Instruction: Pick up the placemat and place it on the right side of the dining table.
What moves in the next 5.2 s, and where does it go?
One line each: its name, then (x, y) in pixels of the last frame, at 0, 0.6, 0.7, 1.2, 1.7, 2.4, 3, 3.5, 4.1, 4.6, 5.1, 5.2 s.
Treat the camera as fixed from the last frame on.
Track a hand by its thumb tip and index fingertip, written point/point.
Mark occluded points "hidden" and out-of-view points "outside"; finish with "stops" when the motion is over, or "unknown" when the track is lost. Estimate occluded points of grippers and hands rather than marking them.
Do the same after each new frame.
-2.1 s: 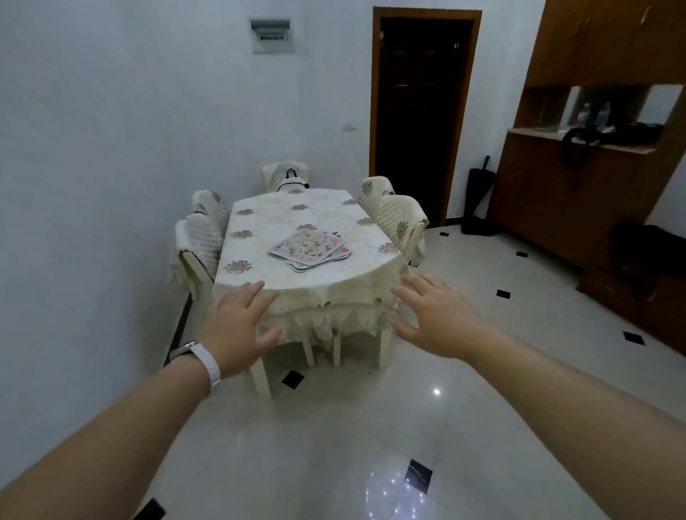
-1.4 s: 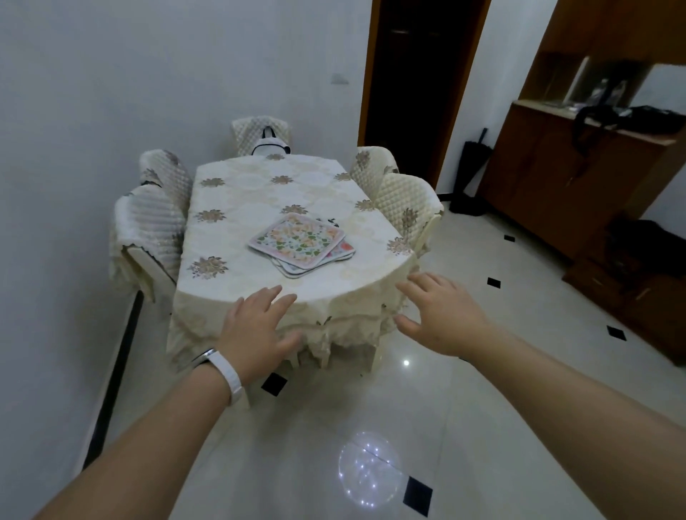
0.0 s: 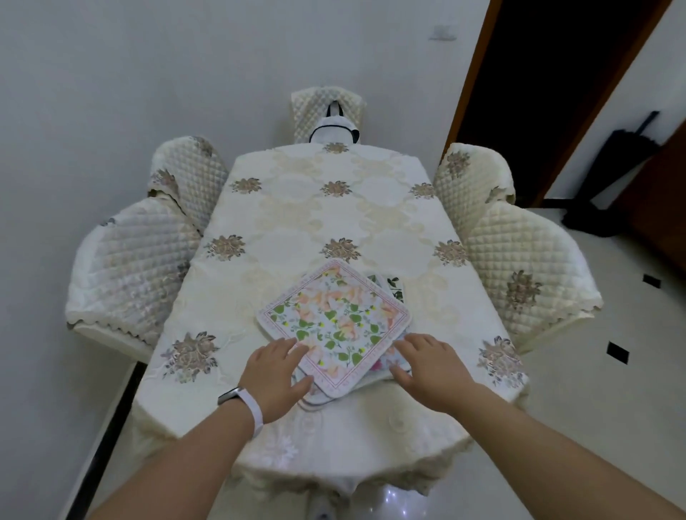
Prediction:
white placemat with peach flowers and green leaves: (334, 322) (332, 322) (334, 321) (333, 324) (334, 326) (371, 329) (536, 330) outside outside outside (660, 170) (654, 162)
left hand: (311, 375)/(307, 346) (298, 357)/(290, 341) (298, 356)/(287, 340) (291, 339)/(282, 329) (289, 329)/(269, 312) (326, 323)/(320, 306) (501, 321)/(492, 293) (674, 330)/(679, 308) outside (666, 209)/(668, 192) (652, 164)/(644, 151) (648, 158)/(640, 145)
right hand: (393, 365)/(394, 343) (381, 338)/(386, 327) (380, 334)/(385, 324) (372, 316)/(380, 297) (385, 312)/(385, 305) (430, 333)/(434, 327) (632, 371)/(634, 355) outside outside outside outside outside

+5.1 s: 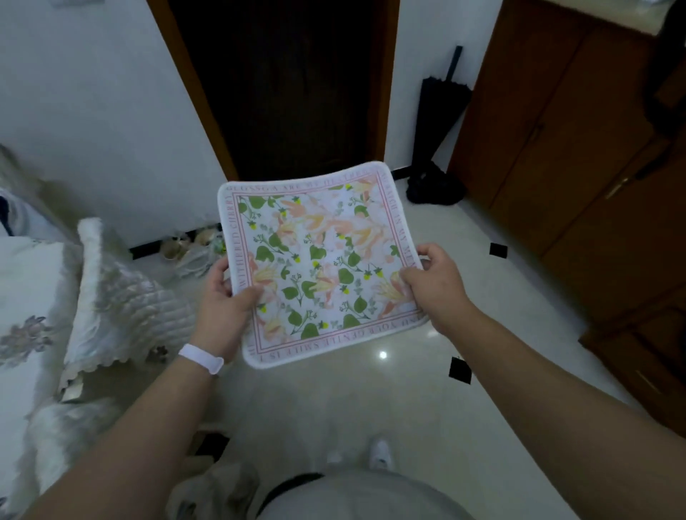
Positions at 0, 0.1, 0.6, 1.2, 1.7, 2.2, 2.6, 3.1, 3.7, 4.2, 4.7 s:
white placemat with peach flowers and green leaves: (320, 262) (315, 243) (267, 191) (172, 128) (140, 131) (81, 124) (27, 141) outside outside outside outside
left hand: (264, 289)/(250, 258) (262, 271)/(247, 243) (221, 209)/(207, 191) (129, 143)/(113, 129) (105, 131)/(86, 118) (58, 113)/(29, 104) outside outside outside outside outside
right hand: (404, 275)/(402, 258) (397, 253)/(396, 236) (327, 182)/(325, 168) (222, 116)/(216, 102) (183, 102)/(177, 97) (124, 90)/(116, 81) (64, 99)/(55, 90) outside outside outside outside

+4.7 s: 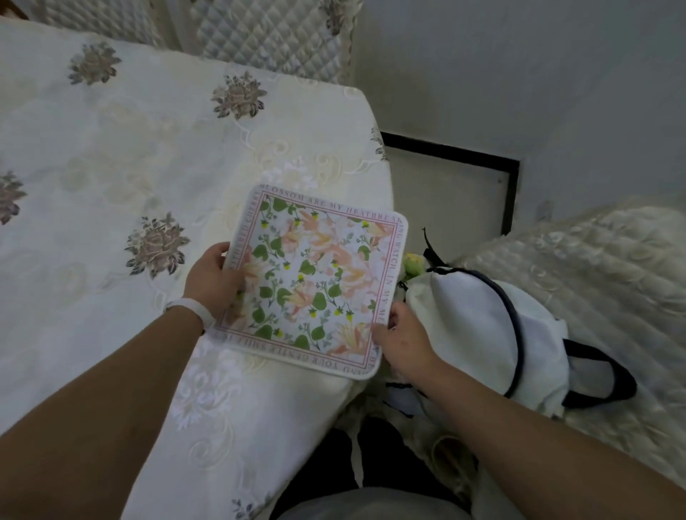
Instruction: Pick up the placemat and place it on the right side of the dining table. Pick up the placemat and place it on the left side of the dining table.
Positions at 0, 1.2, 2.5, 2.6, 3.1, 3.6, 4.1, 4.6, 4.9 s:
white placemat with peach flowers and green leaves: (311, 278) (308, 277) (317, 258) stops
left hand: (241, 271)/(237, 245) (230, 352)/(220, 294) (152, 433)/(127, 402) (132, 471)/(107, 442) outside unknown
right hand: (374, 324)/(375, 309) (349, 377)/(377, 321) (254, 352)/(248, 321) (217, 391)/(210, 353) outside unknown

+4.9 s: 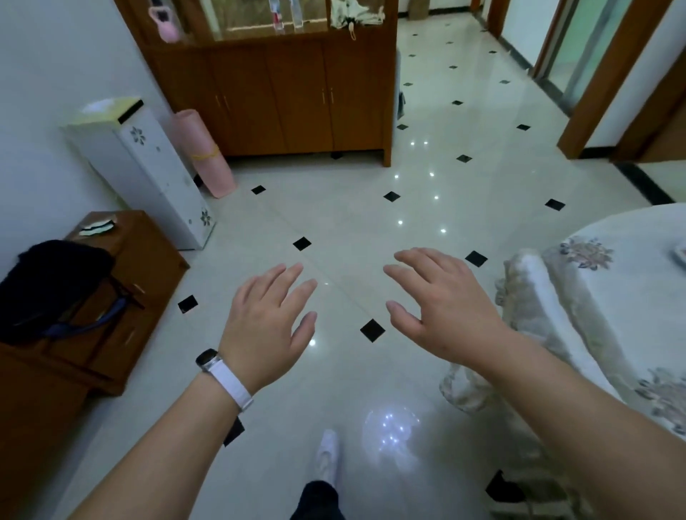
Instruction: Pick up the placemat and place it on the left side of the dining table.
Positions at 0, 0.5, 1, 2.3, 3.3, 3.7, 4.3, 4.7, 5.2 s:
left hand: (308, 313)/(308, 285) (320, 190)/(325, 177) (366, 147)/(374, 139) (513, 64)/(522, 61) outside outside outside outside outside
right hand: (395, 301)/(395, 271) (377, 191)/(385, 179) (409, 154)/(421, 147) (543, 76)/(559, 73) outside outside outside outside outside

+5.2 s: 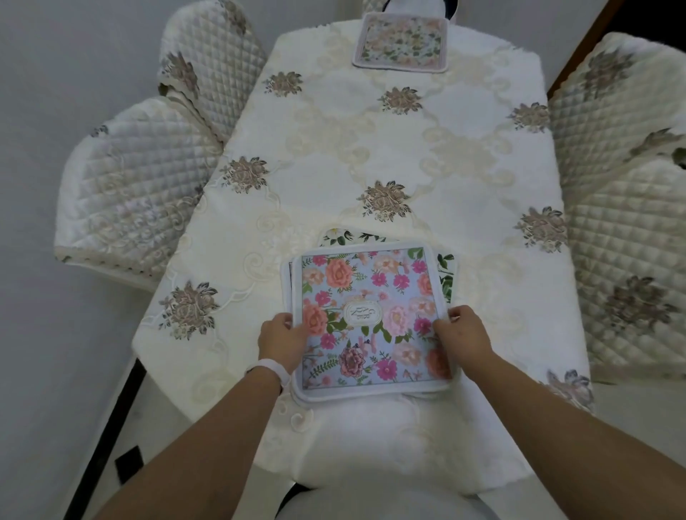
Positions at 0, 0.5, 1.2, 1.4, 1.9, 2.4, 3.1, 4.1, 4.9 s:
light blue placemat with pink roses: (363, 315) (362, 315) (339, 319) (307, 317) (177, 372) (87, 402) outside (108, 142) (214, 111)
left hand: (306, 322)/(298, 321) (306, 327)/(303, 322) (263, 348)/(261, 342) (228, 363)/(220, 358) (66, 491)/(52, 493) outside outside outside (144, 56)/(147, 53)
right hand: (435, 322)/(445, 318) (423, 324)/(428, 318) (401, 337)/(402, 325) (368, 326)/(368, 314) (235, 350)/(234, 340) (110, 383)/(106, 367) outside (76, 120)/(85, 110) (164, 90)/(163, 87)

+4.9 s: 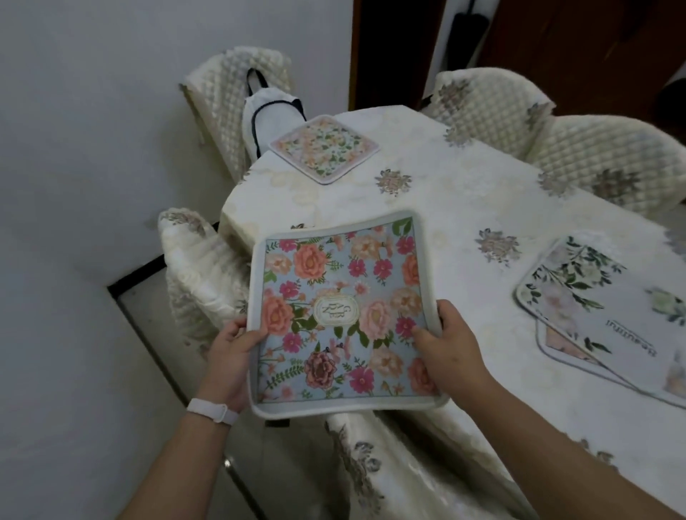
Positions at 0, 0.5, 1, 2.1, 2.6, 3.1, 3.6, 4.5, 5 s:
light blue placemat with pink roses: (339, 313) (340, 282) (305, 227) (302, 219) (313, 227) (324, 242) (312, 233) (307, 231) (307, 230)
left hand: (267, 331)/(261, 324) (272, 292)/(269, 286) (251, 221)/(251, 216) (262, 213)/(261, 211) (279, 239)/(280, 236) (290, 210)/(292, 213) (268, 213)/(271, 214) (241, 237)/(269, 216) (242, 232)/(270, 217)
right hand: (415, 322)/(418, 318) (408, 294)/(409, 289) (358, 247)/(360, 243) (344, 245)/(349, 249) (313, 266)/(328, 263) (334, 283)/(341, 279) (336, 268)/(342, 266) (297, 285)/(325, 280) (292, 286)/(328, 276)

